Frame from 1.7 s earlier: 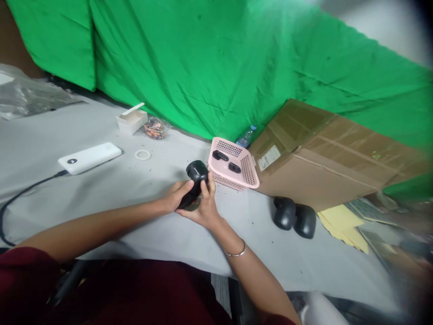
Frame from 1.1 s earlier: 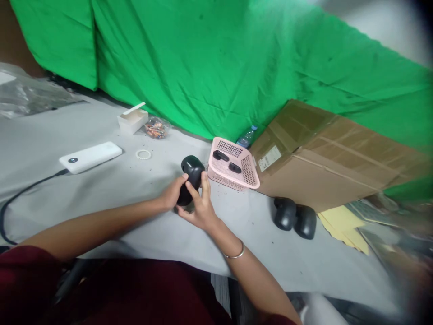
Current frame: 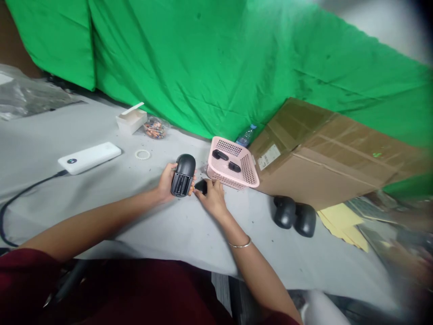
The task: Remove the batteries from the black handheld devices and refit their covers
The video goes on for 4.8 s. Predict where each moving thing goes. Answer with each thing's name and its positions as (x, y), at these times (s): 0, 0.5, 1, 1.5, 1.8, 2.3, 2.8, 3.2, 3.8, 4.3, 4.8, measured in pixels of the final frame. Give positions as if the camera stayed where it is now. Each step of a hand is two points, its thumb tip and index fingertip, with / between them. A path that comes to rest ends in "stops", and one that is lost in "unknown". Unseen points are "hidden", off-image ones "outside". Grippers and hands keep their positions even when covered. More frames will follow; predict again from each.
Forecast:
orange battery: hidden (186, 190) (186, 190) (182, 189) (180, 186) (179, 184) (180, 185) (180, 185) (182, 189) (183, 191) (179, 185)
orange battery: hidden hidden (195, 193) hidden hidden hidden hidden (195, 190) (186, 191) (186, 193) (183, 187)
left hand: (179, 165)/(197, 171) (170, 162)/(185, 166) (178, 169)/(188, 175) (182, 171)/(191, 180) (178, 172)/(189, 179) (177, 170)/(188, 178) (178, 171)/(189, 176) (178, 171)/(191, 177) (182, 173)/(189, 180) (184, 174)/(192, 181) (191, 180)/(191, 184)
right hand: (196, 190)/(205, 180) (182, 195)/(185, 183) (184, 193)/(190, 176) (180, 197)/(181, 190) (181, 196)/(177, 192) (182, 193)/(176, 189) (197, 189)/(189, 184) (194, 195)/(196, 184) (192, 189)/(188, 187) (190, 189)/(187, 190) (193, 191)/(189, 191)

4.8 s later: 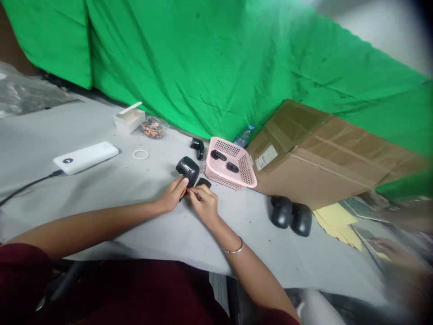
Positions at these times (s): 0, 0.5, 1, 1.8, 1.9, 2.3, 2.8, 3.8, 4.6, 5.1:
black handheld device: (187, 175) (189, 173) (174, 163) (181, 172) (185, 175) (184, 177) (181, 172) (184, 175) (185, 172) (187, 172)
orange battery: (177, 185) (173, 178) (168, 171) (173, 179) (180, 178) hidden hidden hidden hidden hidden
orange battery: (180, 187) (177, 180) (173, 173) (178, 181) (184, 182) (184, 189) (185, 176) (185, 187) hidden hidden
left hand: (189, 180)/(189, 184) (192, 183)/(195, 180) (169, 152)/(187, 159) (177, 161)/(194, 171) (181, 163)/(196, 175) (187, 167)/(192, 183) (177, 162)/(187, 170) (188, 168)/(190, 180) (190, 172)/(189, 181) (193, 179)/(193, 174)
right hand: (191, 191)/(187, 191) (192, 192)/(187, 190) (193, 192)/(189, 189) (194, 192)/(189, 185) (192, 192)/(188, 185) (186, 194)/(184, 183) (194, 184)/(190, 178) (188, 192)/(184, 184) (187, 189)/(189, 184) (186, 192)/(188, 184)

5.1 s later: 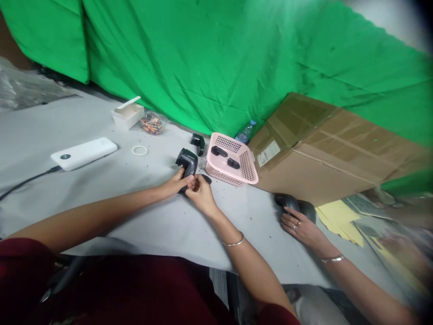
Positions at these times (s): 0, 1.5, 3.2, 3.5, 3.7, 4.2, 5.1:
black handheld device: (187, 168) (181, 172) (313, 204) (310, 212) (306, 218) stops
black handheld device: (199, 143) hidden (200, 143) (198, 140) (195, 143) (180, 157) (189, 173)
black battery cover: (207, 179) (189, 181) hidden hidden hidden hidden hidden
left hand: (193, 175)/(193, 171) (183, 161)/(194, 170) (204, 149)/(198, 147) (203, 151)/(200, 148) (194, 147)/(192, 144) (178, 169)/(189, 158) (185, 163)/(199, 179)
right hand: (186, 189)/(189, 180) (187, 192)/(194, 171) (301, 202)/(318, 200) unknown

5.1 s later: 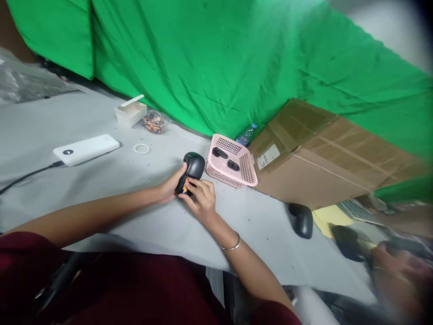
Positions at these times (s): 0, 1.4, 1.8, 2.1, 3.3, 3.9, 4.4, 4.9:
black handheld device: (191, 172) (181, 172) (185, 174) (186, 174) (185, 174) (188, 172) (194, 172) (177, 161)
orange battery: (186, 186) (178, 177) (182, 182) (182, 183) (180, 182) (181, 186) (175, 177) (169, 167)
orange battery: hidden (196, 178) (188, 180) (185, 185) (182, 185) (184, 187) (179, 179) (174, 170)
left hand: (187, 163)/(200, 179) (177, 163)/(191, 171) (183, 165)/(193, 176) (185, 166)/(193, 180) (184, 164)/(189, 180) (187, 170)/(188, 184) (193, 182)/(196, 182) (173, 151)/(191, 156)
right hand: (180, 195)/(185, 185) (193, 183)/(195, 169) (186, 185)/(189, 173) (189, 183)/(185, 181) (188, 182)/(187, 183) (190, 182)/(193, 190) (193, 186)/(192, 195) (192, 184)/(196, 196)

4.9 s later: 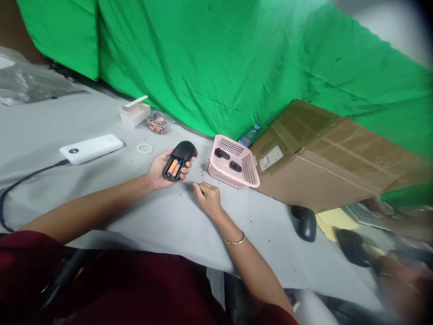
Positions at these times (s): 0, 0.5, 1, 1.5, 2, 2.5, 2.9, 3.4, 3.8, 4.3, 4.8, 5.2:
black handheld device: (179, 161) (177, 160) (180, 159) (180, 161) (185, 163) (186, 162) (184, 172) (186, 177) (187, 175) (188, 174) (187, 173) (184, 170)
orange battery: (172, 167) (163, 173) (166, 170) (170, 169) (184, 162) (187, 167) (180, 179) (181, 185) (182, 183) hidden hidden hidden
orange battery: (176, 170) (165, 175) (168, 172) (173, 170) (182, 170) (190, 170) (184, 182) (183, 188) (184, 185) (185, 182) stops
left hand: (176, 151)/(193, 156) (171, 149)/(183, 166) (175, 156)/(183, 163) (175, 156)/(190, 160) (178, 157)/(190, 158) (182, 156)/(193, 162) (182, 161)/(194, 173) (186, 167)/(193, 180) (185, 167)/(190, 178) (185, 167)/(193, 179) (186, 164)/(194, 176) (181, 161)/(193, 172)
right hand: (195, 184)/(197, 196) (192, 186)/(196, 198) (196, 183)/(196, 180) (201, 180)/(201, 178) (202, 178)/(204, 180) (204, 175)/(203, 184) (193, 185)/(190, 184) (190, 188)/(187, 186) (185, 189)/(183, 187) stops

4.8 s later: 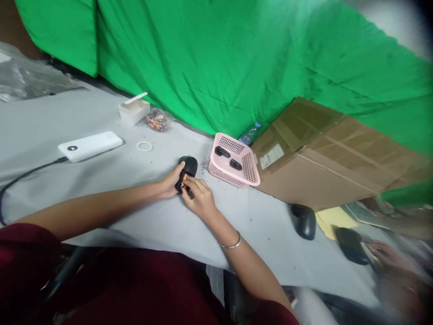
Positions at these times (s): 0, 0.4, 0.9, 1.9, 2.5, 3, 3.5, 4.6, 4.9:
black handheld device: (187, 172) (184, 168) (182, 162) (191, 168) (183, 163) (184, 166) (184, 167) (187, 170) (189, 169)
black battery cover: (236, 164) (236, 164) (236, 164) (236, 164) (236, 164) (236, 164) hidden (203, 182) (196, 182)
orange battery: hidden hidden (181, 176) hidden (188, 184) (188, 184) (188, 184) hidden hidden
orange battery: (185, 179) (184, 177) (183, 176) (192, 184) (200, 181) (192, 186) (193, 187) hidden hidden
left hand: (186, 162)/(194, 175) (182, 159)/(193, 170) (179, 154)/(189, 166) (188, 169)/(197, 177) (182, 159)/(188, 170) (185, 164)/(190, 176) (183, 162)/(190, 176) (183, 164)/(193, 170) (190, 169)/(196, 172)
right hand: (184, 189)/(180, 183) (185, 188)/(180, 184) (189, 181)/(193, 184) (189, 188)/(192, 192) (194, 180)/(197, 175) (194, 179)/(190, 181) (223, 160)/(224, 160) (197, 192)/(204, 170) (187, 196)/(199, 172)

